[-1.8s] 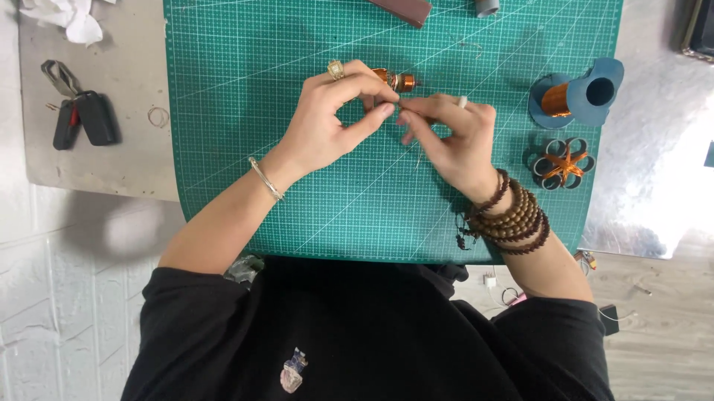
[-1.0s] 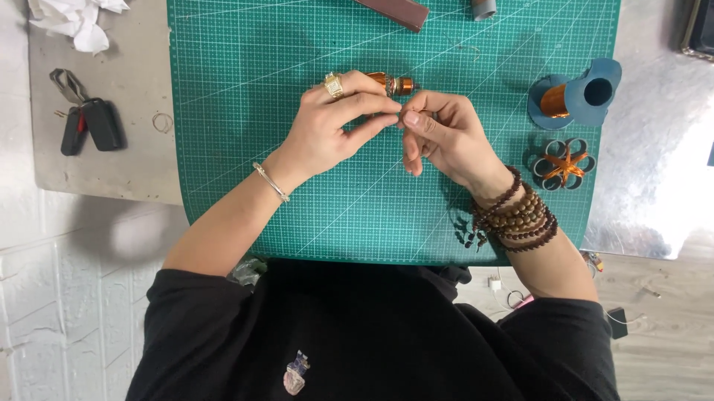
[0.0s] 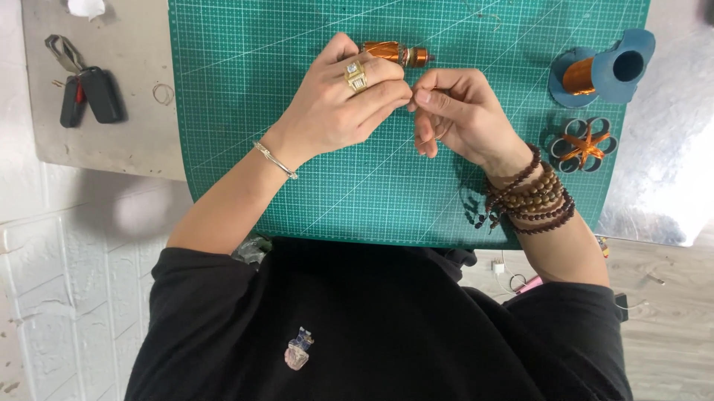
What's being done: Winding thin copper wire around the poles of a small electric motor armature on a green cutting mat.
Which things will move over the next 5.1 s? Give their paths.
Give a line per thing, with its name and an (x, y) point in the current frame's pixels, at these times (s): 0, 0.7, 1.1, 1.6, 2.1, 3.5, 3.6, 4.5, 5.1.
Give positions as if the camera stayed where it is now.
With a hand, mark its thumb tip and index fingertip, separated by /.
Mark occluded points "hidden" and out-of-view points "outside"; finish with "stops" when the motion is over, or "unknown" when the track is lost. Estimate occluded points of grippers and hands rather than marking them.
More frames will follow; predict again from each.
left hand: (409, 87)/(402, 95) (408, 92)/(406, 91) (407, 103)/(407, 99) (410, 105)/(405, 103) (410, 101)/(404, 102) (406, 92)/(405, 90) (405, 92)/(403, 90) (390, 67)/(390, 67) (405, 84)/(402, 84)
right hand: (417, 95)/(411, 112) (421, 90)/(424, 89) (415, 94)/(419, 98) (417, 94)/(416, 98) (414, 96)/(414, 97) (424, 92)/(415, 95) (423, 96)/(413, 98) (412, 94)/(408, 99) (407, 101)/(411, 91)

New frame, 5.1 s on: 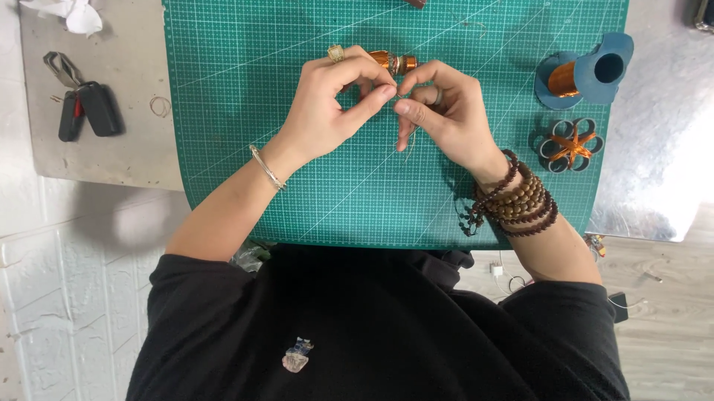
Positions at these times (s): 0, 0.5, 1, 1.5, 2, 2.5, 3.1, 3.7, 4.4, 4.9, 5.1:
thin copper wire strand: (403, 101) (404, 102) (408, 96) (402, 102) (405, 110) (406, 108) (399, 102) (410, 91) (435, 115) (465, 145) (466, 135)
left hand: (394, 89)/(392, 89) (395, 96)/(394, 97) (389, 95)/(388, 97) (396, 102)/(395, 98) (399, 110)/(400, 109) (397, 108)/(399, 105) (384, 88)/(386, 94) (374, 73)/(378, 74) (367, 61)/(370, 61) (377, 71)/(379, 67) (375, 76)/(380, 70)
right hand: (397, 106)/(401, 96) (401, 104)/(400, 104) (405, 98)/(408, 99) (401, 109)/(395, 108) (400, 117)/(394, 121) (408, 106)/(402, 114) (410, 100)/(398, 109) (421, 93)/(412, 94) (530, 298)/(523, 320) (559, 220)/(568, 233) (568, 201)/(565, 214)

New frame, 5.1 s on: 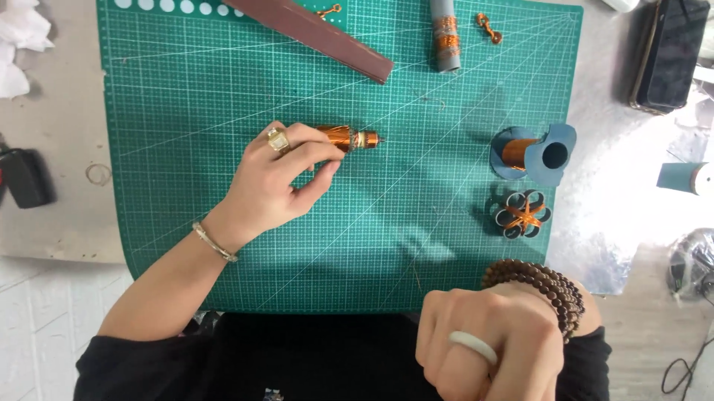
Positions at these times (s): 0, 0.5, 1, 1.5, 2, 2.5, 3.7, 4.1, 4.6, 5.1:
thin copper wire strand: (418, 281) (456, 193) (482, 132) (405, 152) (413, 166) (406, 226) (393, 232) (411, 217) (420, 238) (426, 261)
left hand: (334, 160)/(339, 155) (333, 161)/(336, 155) outside outside (283, 178)/(281, 180) (276, 124)/(274, 119) (367, 223)/(370, 226) (249, 119)/(252, 124) (365, 193)/(360, 189) (311, 130)/(314, 125)
right hand: outside/(512, 371) (508, 386)/(509, 355) (505, 131)/(493, 137) (425, 150)/(420, 150) (424, 175)/(420, 173) (421, 230)/(415, 223) (406, 236)/(403, 225) (429, 220)/(422, 216) (441, 252)/(433, 244) outside

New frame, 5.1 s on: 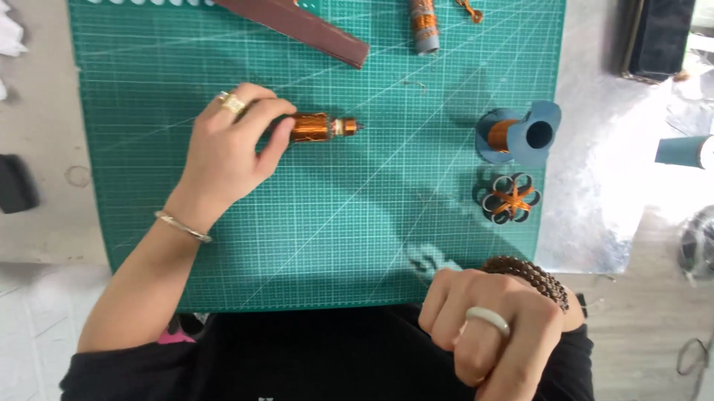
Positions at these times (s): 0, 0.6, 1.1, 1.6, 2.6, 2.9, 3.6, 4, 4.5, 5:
thin copper wire strand: (401, 242) (406, 276) (414, 281) (407, 223) (399, 143) (393, 144) (360, 131) (358, 129) (357, 132) (354, 135)
copper-wound motor armature: (310, 127) (310, 127) (310, 127) (310, 127) (310, 127) (310, 127) (312, 130) (309, 133) (311, 134) (319, 139)
left hand: (287, 117)/(290, 112) (271, 114)/(274, 111) (265, 117)/(267, 112) outside unknown
right hand: outside outside/(491, 388) outside/(495, 382) (446, 232)/(438, 238) (414, 141)/(406, 147) (404, 145)/(400, 152) (366, 137)/(361, 130) (362, 130)/(359, 130) (360, 134)/(360, 137) (356, 138)/(356, 137)

